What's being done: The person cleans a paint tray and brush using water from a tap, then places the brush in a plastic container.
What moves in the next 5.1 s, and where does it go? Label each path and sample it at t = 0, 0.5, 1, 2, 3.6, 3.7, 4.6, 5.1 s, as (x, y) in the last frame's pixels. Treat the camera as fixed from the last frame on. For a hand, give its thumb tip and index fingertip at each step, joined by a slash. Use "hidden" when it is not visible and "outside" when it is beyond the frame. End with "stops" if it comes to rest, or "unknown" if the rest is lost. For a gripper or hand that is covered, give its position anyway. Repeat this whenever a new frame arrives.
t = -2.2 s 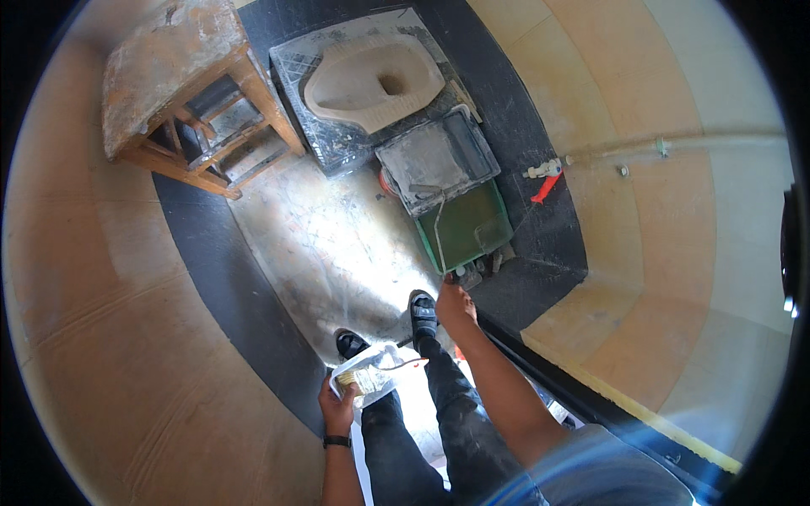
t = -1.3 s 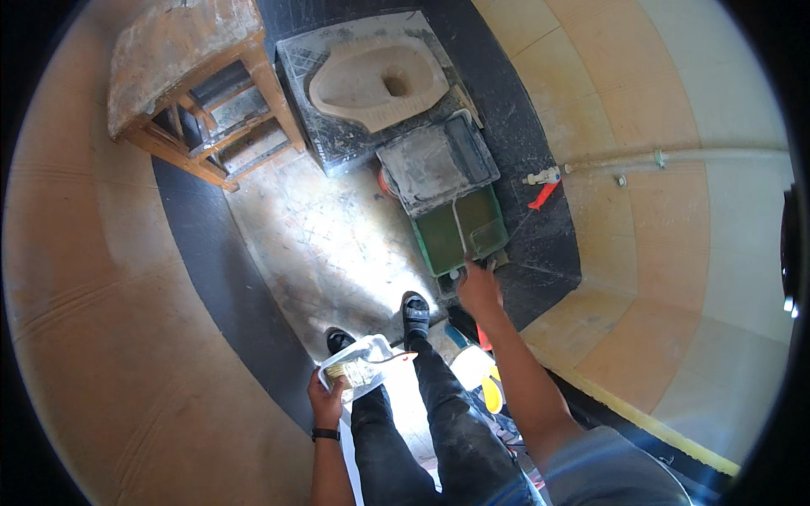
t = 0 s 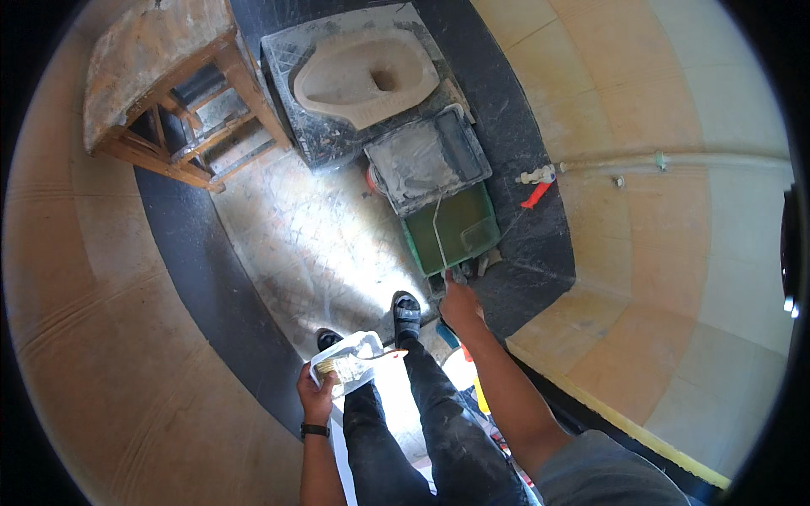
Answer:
long paint roller with orange handle: (442, 253) (438, 214) (455, 267) (436, 236) (444, 249) (441, 234) (435, 230) (461, 254)
right hand: (447, 296)/(452, 269) (432, 236)/(438, 219) (453, 307)/(457, 306) (439, 259)/(436, 287) (451, 273)/(453, 292) (443, 257)/(440, 274) (437, 261)/(438, 260) (476, 278)/(477, 306)

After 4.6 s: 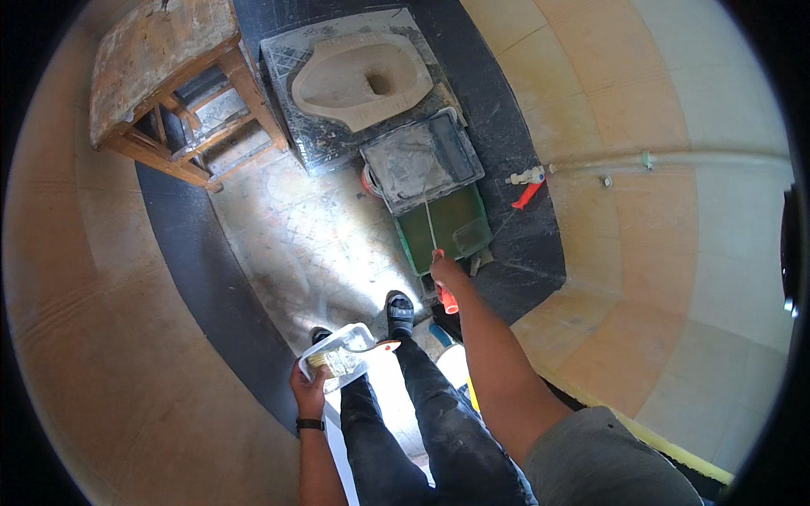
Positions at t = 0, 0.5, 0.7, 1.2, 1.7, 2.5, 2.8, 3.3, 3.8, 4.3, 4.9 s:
long paint roller with orange handle: (432, 230) (455, 253) (446, 254) (450, 222) (453, 255) (431, 254) (443, 237) (457, 254) (448, 234) (464, 259) (451, 227)
clear plastic container: (338, 355) (338, 352) (340, 353) (339, 351) (342, 356) (337, 361) (346, 358) (343, 359) (347, 354) (346, 356) (351, 342)
paintbrush with orange-tipped handle: (351, 355) (349, 351) (352, 353) (352, 351) (353, 357) (349, 361) (357, 358) (355, 359) (359, 354) (358, 356) (367, 345)
left hand: (323, 366)/(313, 356) (324, 363)/(314, 352) (327, 365)/(317, 354) (325, 363)/(314, 352) (328, 366)/(319, 356) (331, 367)/(321, 357) (330, 369)/(320, 359) (329, 369)/(320, 360) (333, 363)/(324, 353) (332, 365)/(323, 355) (341, 352)/(334, 339)
right hand: (433, 260)/(433, 259) (469, 277)/(471, 304) (452, 277)/(451, 306) (454, 244)/(450, 260) (462, 287)/(458, 305) (443, 276)/(443, 305) (437, 262)/(441, 283) (459, 289)/(460, 299) (447, 265)/(453, 280) (472, 294)/(475, 300) (464, 254)/(453, 281)

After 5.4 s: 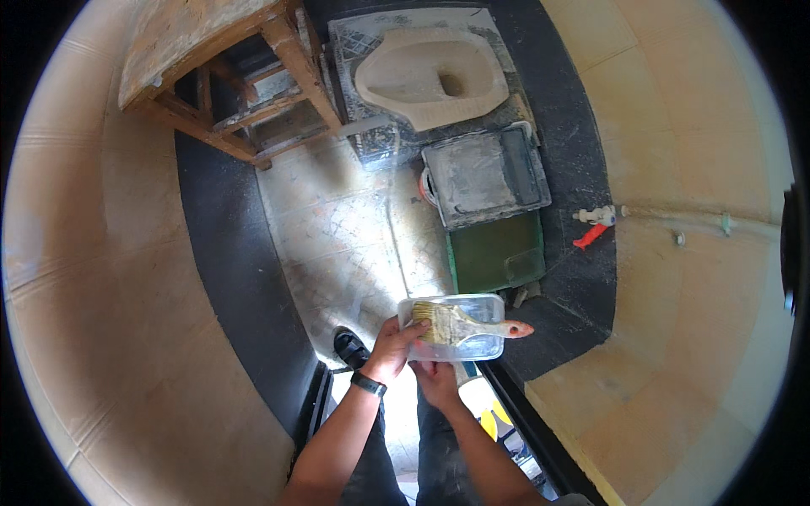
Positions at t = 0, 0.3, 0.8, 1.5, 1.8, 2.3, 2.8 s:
long paint roller with orange handle: (399, 259) (358, 270) (344, 292) (337, 297) (331, 308) (325, 310) (318, 320)
gray paint tray: (486, 175) (486, 175) (482, 177) (517, 192) (502, 204) (474, 240) (499, 176)
clear plastic container: (452, 328) (415, 314) (387, 348) (381, 359) (374, 367) (370, 370) (364, 386)
paintbrush with orange-tipped handle: (468, 326) (426, 313) (401, 350) (396, 361) (389, 369) (385, 372) (380, 389)
left hand: (424, 324)/(427, 314) (389, 320)/(388, 315) (369, 348)/(366, 339) (361, 359)/(361, 349) (353, 367)/(351, 358) (348, 371)/(349, 362) (341, 387)/(342, 375)
right hand: (415, 366)/(427, 350) (434, 356)/(425, 344) (511, 200)/(507, 204) (538, 224)/(536, 228) (536, 221)/(535, 220) (494, 242)/(510, 252) (528, 226)/(559, 217)

